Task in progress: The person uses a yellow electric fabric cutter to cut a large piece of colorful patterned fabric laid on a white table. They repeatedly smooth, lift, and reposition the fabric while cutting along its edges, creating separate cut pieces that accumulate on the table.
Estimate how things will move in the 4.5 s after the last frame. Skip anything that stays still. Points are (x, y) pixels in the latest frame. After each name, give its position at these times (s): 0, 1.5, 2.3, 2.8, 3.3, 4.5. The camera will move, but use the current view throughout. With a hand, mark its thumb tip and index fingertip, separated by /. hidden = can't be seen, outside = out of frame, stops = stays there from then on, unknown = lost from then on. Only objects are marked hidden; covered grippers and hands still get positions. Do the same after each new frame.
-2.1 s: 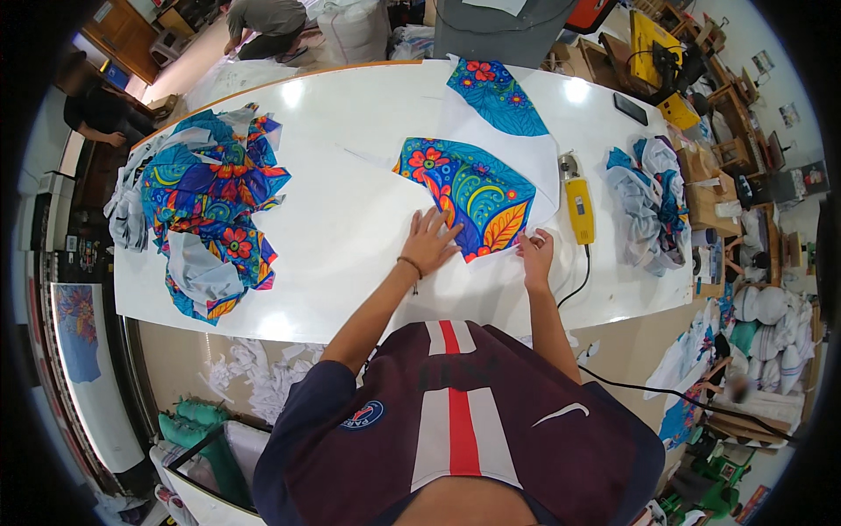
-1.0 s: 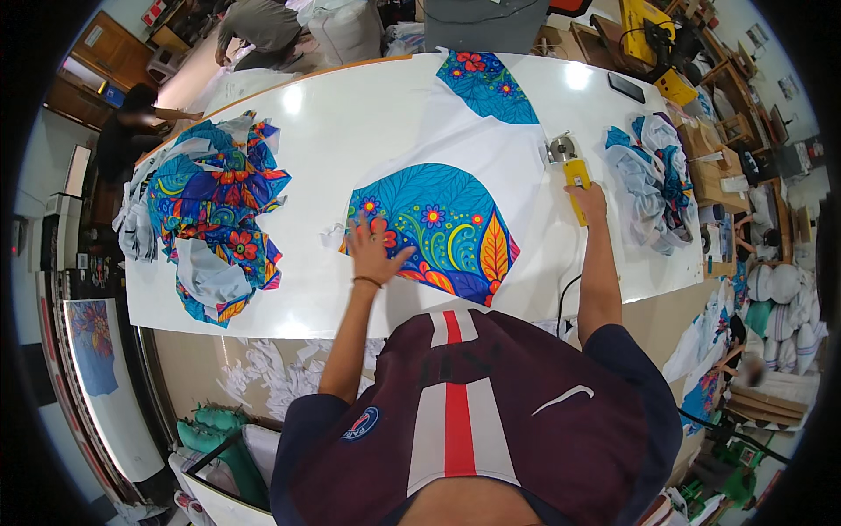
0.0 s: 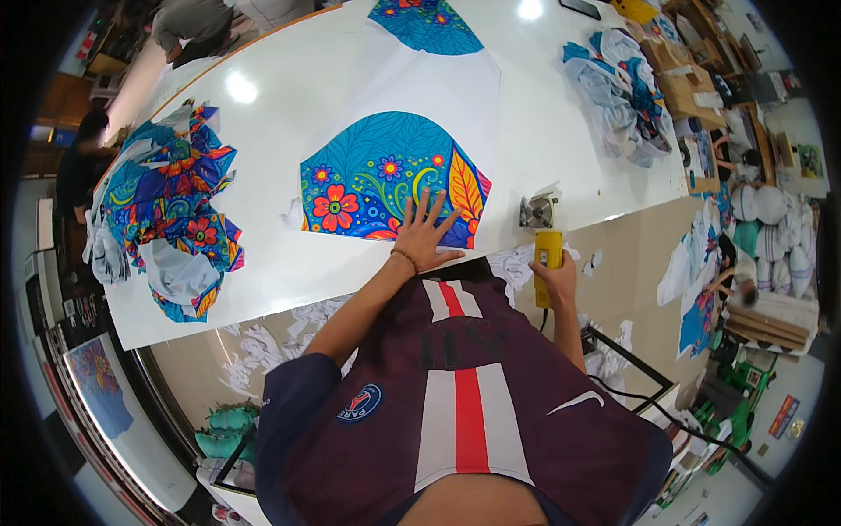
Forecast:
yellow electric fabric cutter: (547, 250) (524, 269) (529, 237) (527, 221) (528, 193) (524, 219)
blue floral fabric panel: (392, 181) (412, 172) (406, 171) (407, 171) (406, 171) (379, 206)
left hand: (462, 256)/(458, 208) (414, 203)/(397, 170) (397, 226)/(378, 203) (397, 225)/(378, 202) (398, 225)/(378, 202) (413, 256)/(374, 220)
right hand: (532, 265)/(549, 252) (517, 295)/(540, 277) (527, 267)/(546, 247) (522, 253)/(543, 237) (521, 220)/(543, 205) (526, 243)/(542, 220)

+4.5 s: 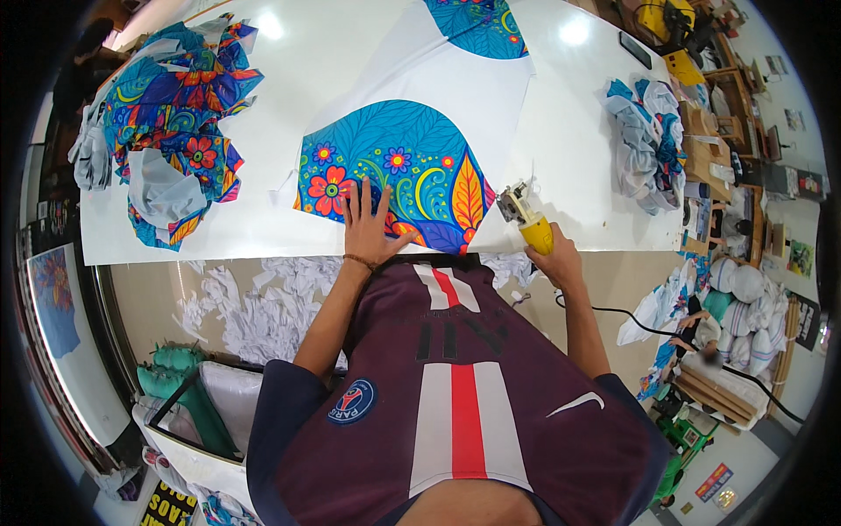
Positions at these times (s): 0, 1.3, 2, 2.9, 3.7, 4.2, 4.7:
yellow electric fabric cutter: (532, 227) (508, 165) (476, 110) (383, 88) (374, 58) (613, 144) (576, 231)
blue floral fabric panel: (394, 175) (394, 176) (395, 179) (390, 174) (387, 172) (418, 154) (462, 154)
left hand: (414, 234)/(385, 187) (387, 229)/(361, 203) (387, 232)/(359, 209) (387, 229)/(355, 205) (383, 215)/(356, 200) (457, 168)/(420, 116) (462, 226)/(459, 167)
right hand: (527, 251)/(546, 233) (506, 188)/(524, 170) (488, 131)/(491, 100) (408, 92)/(390, 72) (384, 75)/(387, 59) (603, 152)/(608, 151) (565, 241)/(567, 237)

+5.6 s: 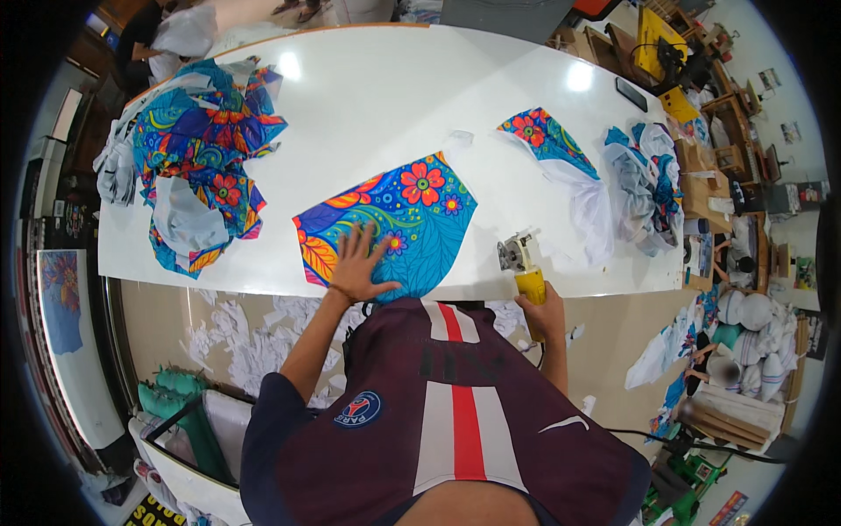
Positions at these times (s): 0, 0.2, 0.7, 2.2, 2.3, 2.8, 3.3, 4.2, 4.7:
yellow electric fabric cutter: (527, 279) (515, 274) (505, 225) (468, 162) (469, 158) (527, 198) (581, 244) (595, 263) (583, 245)
blue floral fabric panel: (392, 226) (384, 230) (383, 229) (383, 230) (383, 230) (374, 211) (215, 202) hidden hidden
blue floral fabric panel: (547, 139) (547, 139) (547, 139) (547, 139) (547, 139) (547, 139) (547, 139) (546, 137) (487, 159)
left hand: (397, 281)/(388, 237) (363, 271)/(333, 237) (348, 268)/(318, 246) (351, 268)/(323, 249) (356, 267)/(323, 246) (319, 221)/(314, 218) (389, 168)/(364, 143) (535, 226)/(542, 194) (286, 152)/(289, 146)
right hand: (519, 297)/(533, 288) (508, 294)/(529, 283) (501, 247)/(521, 231) (467, 185)/(488, 169) (463, 178)/(483, 166) (519, 206)/(522, 206) (571, 247)/(572, 248) (587, 264)/(587, 266) (574, 249)/(575, 250)

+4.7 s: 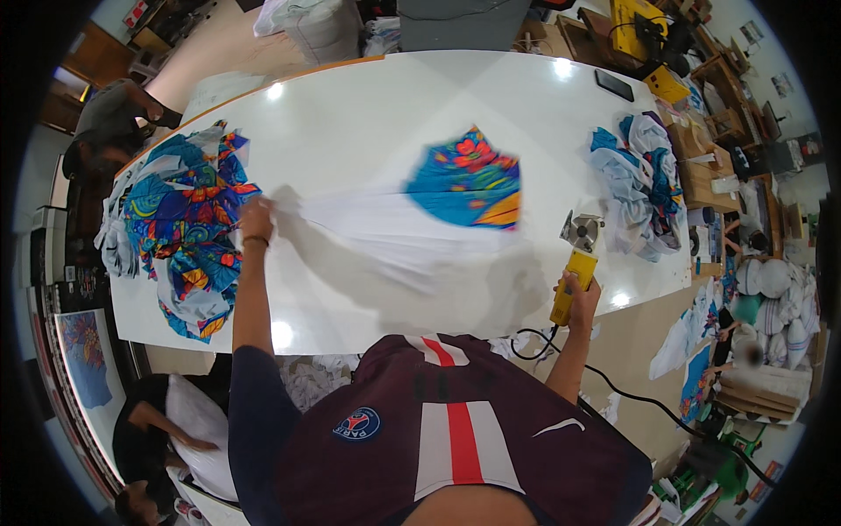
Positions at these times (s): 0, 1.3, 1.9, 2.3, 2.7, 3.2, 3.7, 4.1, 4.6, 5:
yellow electric fabric cutter: (577, 267) (561, 269) (559, 265) (560, 263) (560, 264) (546, 319) (535, 354) (539, 341) (541, 328) (544, 317)
blue floral fabric panel: (470, 184) (446, 226) (452, 226) (442, 225) (443, 224) (444, 241) stops
left hand: (269, 212)/(271, 205) (394, 251)/(365, 218) (381, 205)/(390, 207) (356, 221)/(358, 209) (356, 245)/(353, 234) (412, 301)/(411, 283) (377, 294)/(373, 283) (372, 281)/(358, 269) stops
right hand: (566, 273)/(569, 273) (553, 277)/(552, 278) (556, 270)/(550, 271) (557, 266)/(551, 269) (556, 265)/(551, 269) (536, 330)/(542, 329) (522, 370)/(545, 363) (527, 357)/(548, 352) (529, 344)/(551, 339) (531, 332)/(553, 328)

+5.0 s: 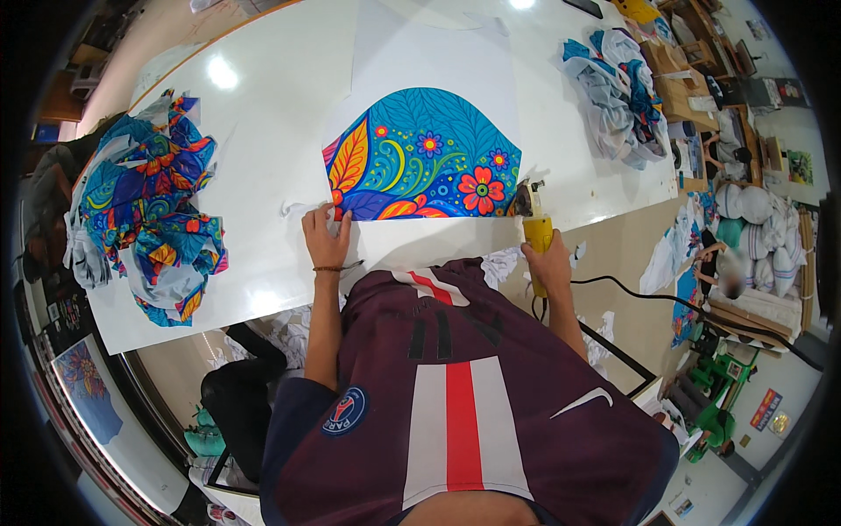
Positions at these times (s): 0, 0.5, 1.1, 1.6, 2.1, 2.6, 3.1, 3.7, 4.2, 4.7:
yellow electric fabric cutter: (536, 229) (543, 189) (533, 207) (519, 213) (505, 195) (482, 150) (457, 111) (401, 87) (347, 98) (292, 119)
blue floral fabric panel: (424, 158) (424, 158) (376, 183) (375, 184) (375, 184) (374, 184) (374, 187) (374, 184) stops
left hand: (348, 214)/(332, 204) (349, 214)/(332, 204) (297, 224)/(281, 212) (334, 247)/(321, 240) stops
right hand: (525, 246)/(547, 240) (530, 204)/(552, 200) (532, 232)/(548, 215) (522, 236)/(536, 213) (505, 220)/(522, 200) (485, 174)/(499, 152) (470, 134)/(473, 103) (425, 96)/(412, 72) (375, 100)/(353, 81) (311, 124)/(305, 103)

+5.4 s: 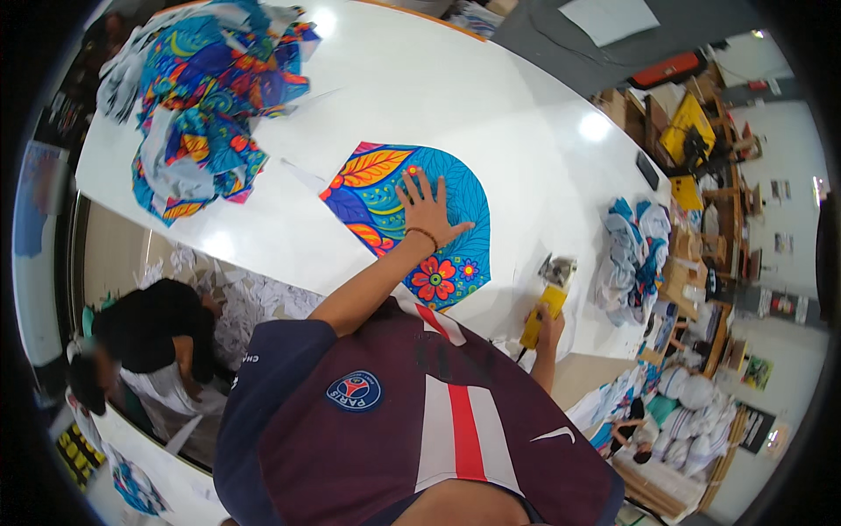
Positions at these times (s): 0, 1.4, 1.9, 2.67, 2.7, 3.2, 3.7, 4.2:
yellow electric fabric cutter: (549, 300) (504, 289) (498, 257) (492, 231) (492, 231) (479, 188) (479, 170) (535, 223)
blue floral fabric panel: (414, 221) (401, 218) (370, 215) (371, 217) (371, 217) (371, 219) (371, 217) (314, 187)
left hand: (471, 225)/(437, 176) (360, 248)/(345, 197) (316, 234)/(281, 208) unknown
right hand: (541, 303)/(543, 303) (494, 312)/(512, 297) (495, 284)/(511, 264) (488, 259)/(505, 238) (488, 257)/(505, 236) (476, 215)/(493, 196) (472, 189)/(486, 177) (523, 234)/(528, 231)

